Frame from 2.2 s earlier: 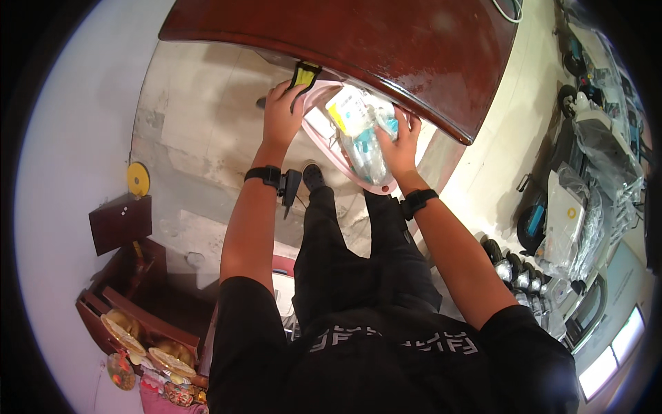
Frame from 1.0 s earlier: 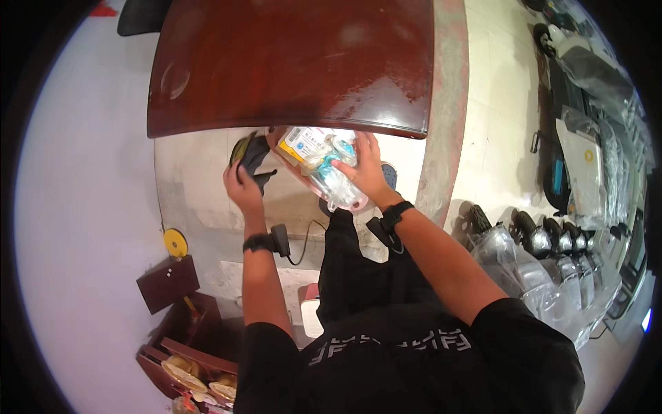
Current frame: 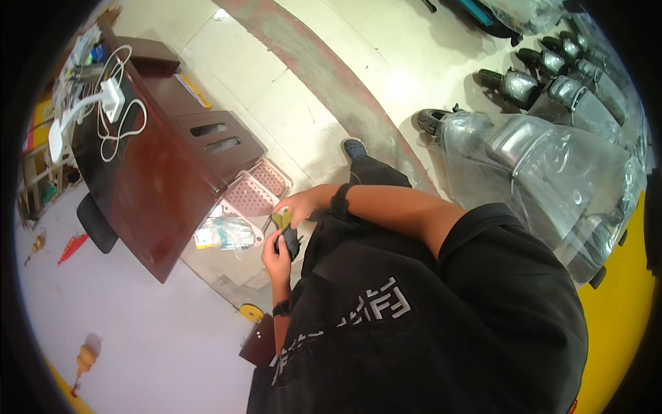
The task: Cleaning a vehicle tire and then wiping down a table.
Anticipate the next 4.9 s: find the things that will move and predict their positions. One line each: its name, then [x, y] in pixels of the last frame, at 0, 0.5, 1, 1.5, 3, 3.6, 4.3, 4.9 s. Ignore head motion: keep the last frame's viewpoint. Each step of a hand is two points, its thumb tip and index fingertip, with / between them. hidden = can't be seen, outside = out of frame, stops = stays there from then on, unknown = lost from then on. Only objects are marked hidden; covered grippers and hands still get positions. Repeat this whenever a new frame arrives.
gray and yellow cloth: [287, 232] [293, 179] [278, 102] [236, 92] outside outside hidden hidden
left hand: [279, 238]/[278, 231] [285, 191]/[279, 183] [261, 123]/[257, 114] [225, 129]/[221, 134] [154, 23]/[157, 24] outside unknown
right hand: [289, 224]/[285, 216] [285, 155]/[288, 151] [297, 100]/[291, 87] [245, 83]/[238, 81] outside outside unknown

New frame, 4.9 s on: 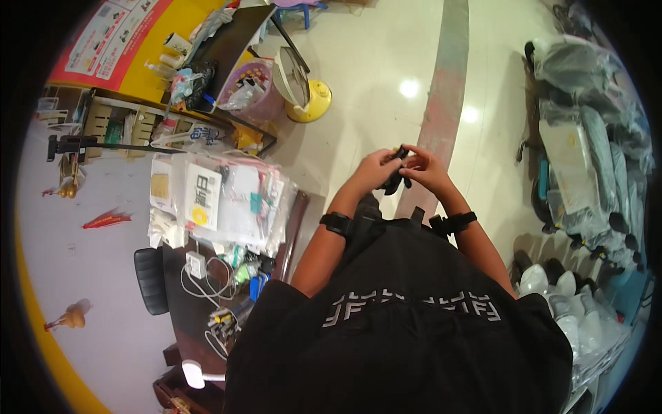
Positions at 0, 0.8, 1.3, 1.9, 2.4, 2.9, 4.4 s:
gray and yellow cloth: [396, 169] [348, 113] [387, 74] [391, 80] [425, 100] hidden outside
left hand: [398, 162]/[397, 160] [341, 109]/[343, 112] [343, 147]/[351, 163] [353, 138]/[350, 146] [359, 170]/[374, 179] [418, 286]/[418, 282] outside
right hand: [402, 174]/[402, 148] [355, 96]/[343, 92] [398, 82]/[395, 81] [402, 77]/[397, 76] [421, 91]/[418, 93] [425, 135]/[425, 125] outside

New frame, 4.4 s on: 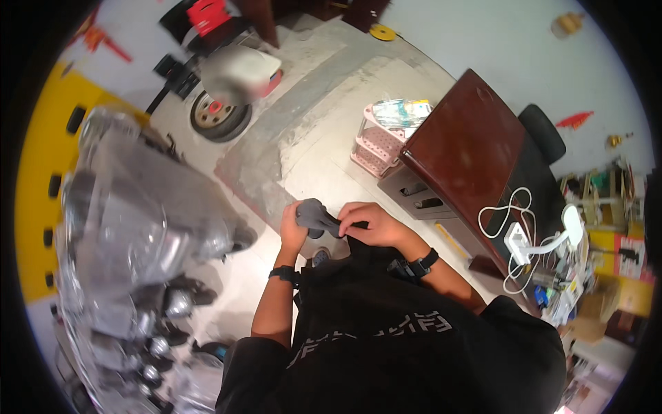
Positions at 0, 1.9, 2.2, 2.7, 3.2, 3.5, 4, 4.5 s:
gray and yellow cloth: [317, 216] [464, 35] [495, 53] [519, 78] [537, 121] [550, 144] [559, 174] [550, 158]
black chair: [542, 131] [542, 131] [542, 131] [542, 131] [556, 138] [550, 149] [553, 159] [566, 156]
left hand: [305, 220]/[298, 198] [466, 32]/[469, 38] [498, 49]/[498, 53] [519, 78]/[522, 86] [539, 119]/[539, 125] [551, 144]/[551, 149] [561, 175]/[558, 180] [553, 158]/[545, 165]
right hand: [348, 233]/[344, 233] [473, 37]/[468, 44] [498, 55]/[495, 60] [525, 83]/[524, 84] [544, 123]/[551, 136] [533, 124]/[539, 138] [530, 118]/[535, 135] [538, 133]/[538, 141]

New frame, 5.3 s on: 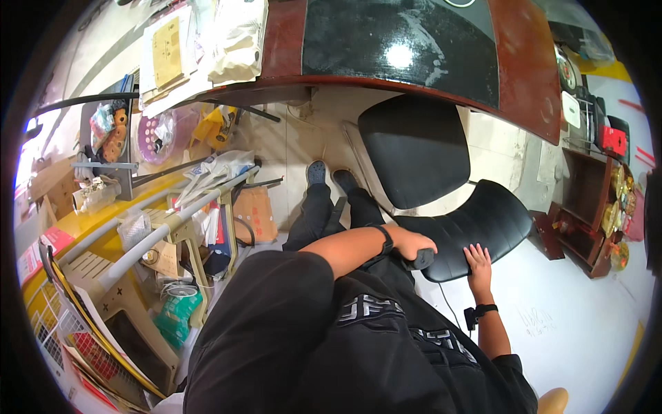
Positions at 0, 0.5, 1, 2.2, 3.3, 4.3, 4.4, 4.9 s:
gray and yellow cloth: [422, 258] [345, 158] [293, 173] [294, 154] hidden [301, 111] [330, 105] [325, 39]
black chair: [440, 197] [442, 201] [426, 165] stops
left hand: [418, 254]/[435, 251] [340, 163]/[346, 146] [287, 168]/[283, 155] [272, 138]/[280, 139] [282, 157]/[281, 159] [273, 157]/[275, 150] [273, 155]/[272, 145] [297, 127]/[287, 117]
right hand: [474, 263]/[466, 247] [474, 271]/[469, 258] [341, 172]/[340, 164] [285, 146]/[274, 138] unknown

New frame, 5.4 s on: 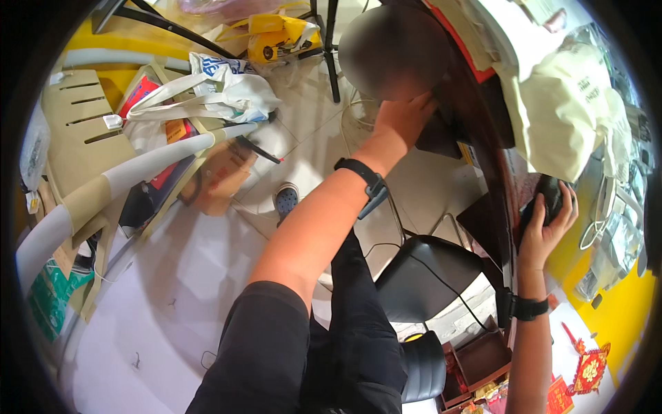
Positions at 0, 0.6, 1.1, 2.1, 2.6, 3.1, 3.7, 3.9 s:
gray and yellow cloth: [544, 202] [539, 193] [540, 202] [554, 206] [556, 186] [545, 193] [559, 208] [559, 208]
dark wooden drawer: [414, 112] [397, 93] [384, 106] [399, 112] stops
left hand: [417, 113]/[431, 94] [414, 106]/[420, 97] [393, 127]/[396, 122] [309, 91]/[312, 64] [312, 73]/[325, 47] [316, 107]/[324, 82] [351, 229]/[369, 195] [330, 288]/[361, 276]
right hand: [542, 196]/[561, 183] [540, 196]/[558, 183] [540, 198]/[557, 184] [548, 196]/[555, 187] [546, 180]/[548, 171] [538, 178]/[538, 172] [434, 318]/[449, 299] outside/[329, 388]

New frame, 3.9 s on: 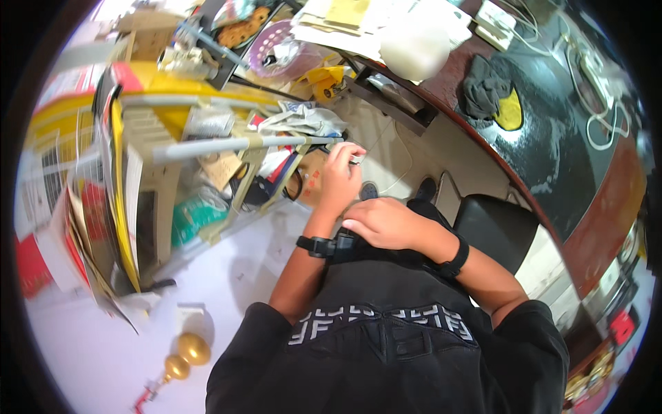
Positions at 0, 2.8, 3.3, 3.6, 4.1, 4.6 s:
left hand: [351, 164]/[360, 152] [228, 383]/[217, 356] unknown
right hand: [348, 228]/[355, 223] [293, 351]/[296, 339] [283, 361]/[283, 344] [268, 361]/[268, 342] [245, 362]/[235, 334] [237, 349]/[228, 322]

